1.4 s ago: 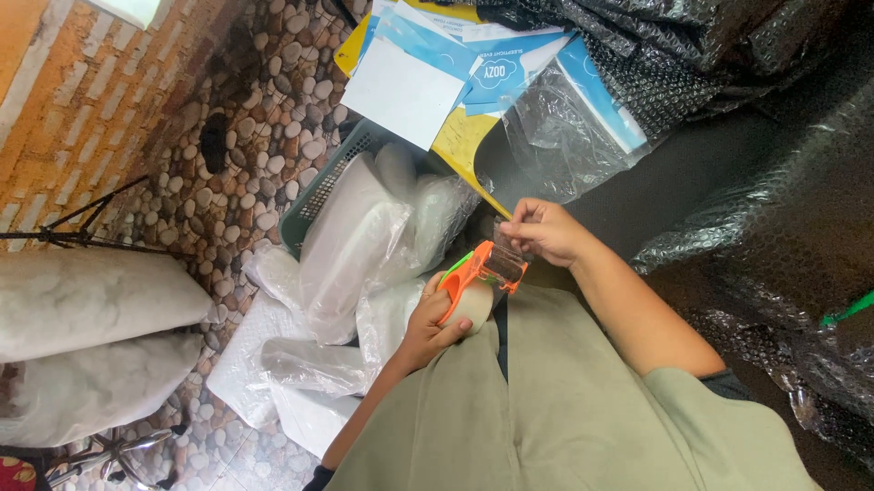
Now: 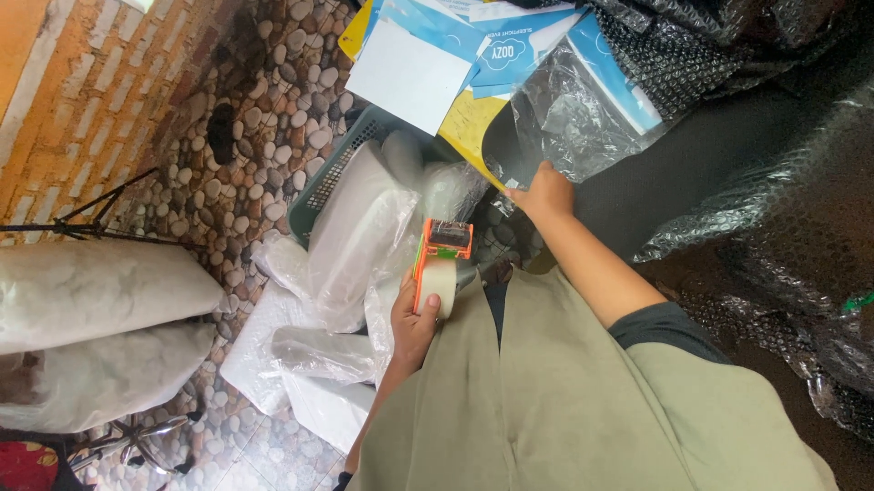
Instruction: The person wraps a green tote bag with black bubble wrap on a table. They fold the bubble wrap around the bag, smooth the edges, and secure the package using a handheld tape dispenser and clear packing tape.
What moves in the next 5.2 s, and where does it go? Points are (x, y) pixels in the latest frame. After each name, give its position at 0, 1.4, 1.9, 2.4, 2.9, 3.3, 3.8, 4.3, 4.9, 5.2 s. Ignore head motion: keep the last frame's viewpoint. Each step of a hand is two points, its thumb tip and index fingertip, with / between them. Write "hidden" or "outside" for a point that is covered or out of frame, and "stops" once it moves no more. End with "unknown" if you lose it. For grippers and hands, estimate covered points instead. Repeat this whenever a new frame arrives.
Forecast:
orange tape dispenser: (441, 269) (454, 257) (455, 258) (463, 261) (462, 264) (459, 262) (464, 254) (470, 270) (469, 278) (469, 284)
clear tape strip: hidden hidden hidden hidden hidden hidden hidden (525, 235) (520, 243) (513, 252)
left hand: (439, 294)/(440, 302) (461, 289)/(455, 286) (462, 290)/(455, 287) (462, 280)/(446, 296) (461, 279)/(442, 297) (461, 284)/(440, 298) (462, 280)/(439, 291) (447, 290)/(437, 298) (444, 293)/(420, 306) (455, 317)/(422, 313)
right hand: (507, 194)/(538, 182) (474, 238)/(481, 213) (480, 237)/(484, 229) (485, 236)/(492, 241) (490, 250)/(496, 230) (491, 259)/(491, 240) (499, 255)/(497, 240) (547, 219)/(548, 204) (531, 228)/(535, 220) (521, 240)/(525, 232)

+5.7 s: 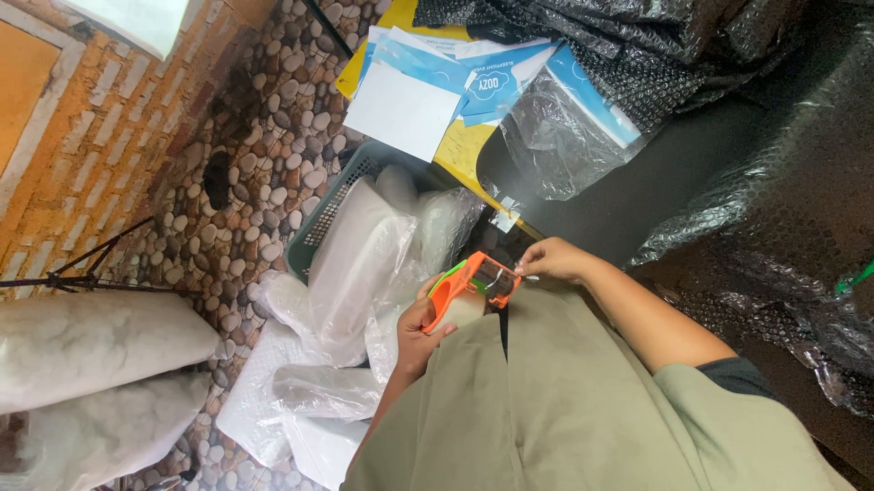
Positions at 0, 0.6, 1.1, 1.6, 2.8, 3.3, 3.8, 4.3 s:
clear tape strip: (511, 273) (527, 226) stops
clear tape strip: hidden hidden hidden hidden (533, 255) (517, 251) (524, 266) (549, 249)
left hand: (458, 323)/(424, 330) (445, 313)/(417, 325) (453, 307)/(426, 319) (462, 302)/(435, 313) (468, 304)/(450, 314) (463, 310)/(441, 322) (460, 317)/(438, 322) (448, 308)/(433, 316)
right hand: (516, 270)/(520, 266) (532, 231)/(537, 221) (532, 222)/(533, 215) (491, 257)/(494, 246) (563, 230)/(566, 224) (519, 241)/(527, 238) (530, 265)/(534, 262) (560, 243)/(567, 240)

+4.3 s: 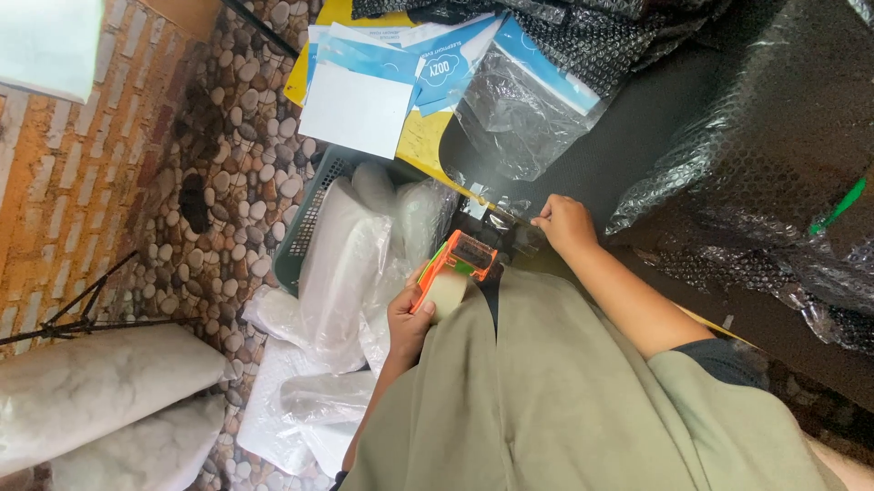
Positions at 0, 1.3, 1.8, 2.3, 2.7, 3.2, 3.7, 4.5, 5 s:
orange tape dispenser: (452, 273) (581, 315) (613, 355) (591, 346) (559, 330) (513, 303) (497, 296) (479, 279) (488, 283)
clear tape strip: hidden hidden hidden hidden hidden (584, 275) (548, 251) (554, 252) (567, 240)
left hand: (432, 306)/(420, 316) (579, 348)/(557, 349) (608, 385)/(587, 391) (582, 365)/(561, 378) (555, 355)/(533, 363) (499, 326)/(477, 336) (482, 318)/(462, 330) (462, 309)/(440, 322) (464, 309)/(454, 317)
right hand: (539, 221)/(546, 217) (631, 306)/(641, 299) (653, 336)/(664, 338) (635, 332)/(641, 329) (602, 316)/(612, 310) (608, 263)/(620, 258) (558, 232)/(568, 229) (559, 241)/(570, 237) (555, 241)/(573, 226)

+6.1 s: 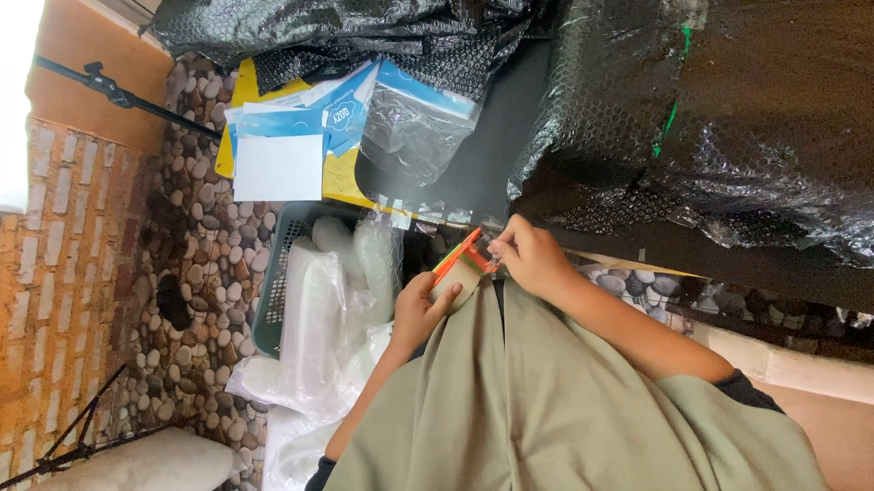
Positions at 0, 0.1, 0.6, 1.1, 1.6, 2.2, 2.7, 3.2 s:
orange tape dispenser: (460, 270) (462, 271) (472, 275) (462, 282) (468, 276) (460, 275) (454, 277) (444, 279)
clear tape strip: hidden hidden (547, 232) (524, 237) (498, 293) (518, 231) (496, 241) (486, 256)
left hand: (456, 286)/(441, 293) (463, 291)/(445, 294) (466, 297)/(445, 307) (448, 303)/(430, 317) (453, 299)/(435, 306) (442, 292)/(428, 303) (440, 298)/(421, 308) (426, 301)/(406, 313)
right hand: (495, 246)/(505, 244) (497, 250)/(506, 244) (563, 210)/(577, 212) (543, 211)/(557, 211) (505, 300)/(522, 304) (530, 209)/(544, 209) (499, 221)/(509, 219) (491, 252)/(494, 247)

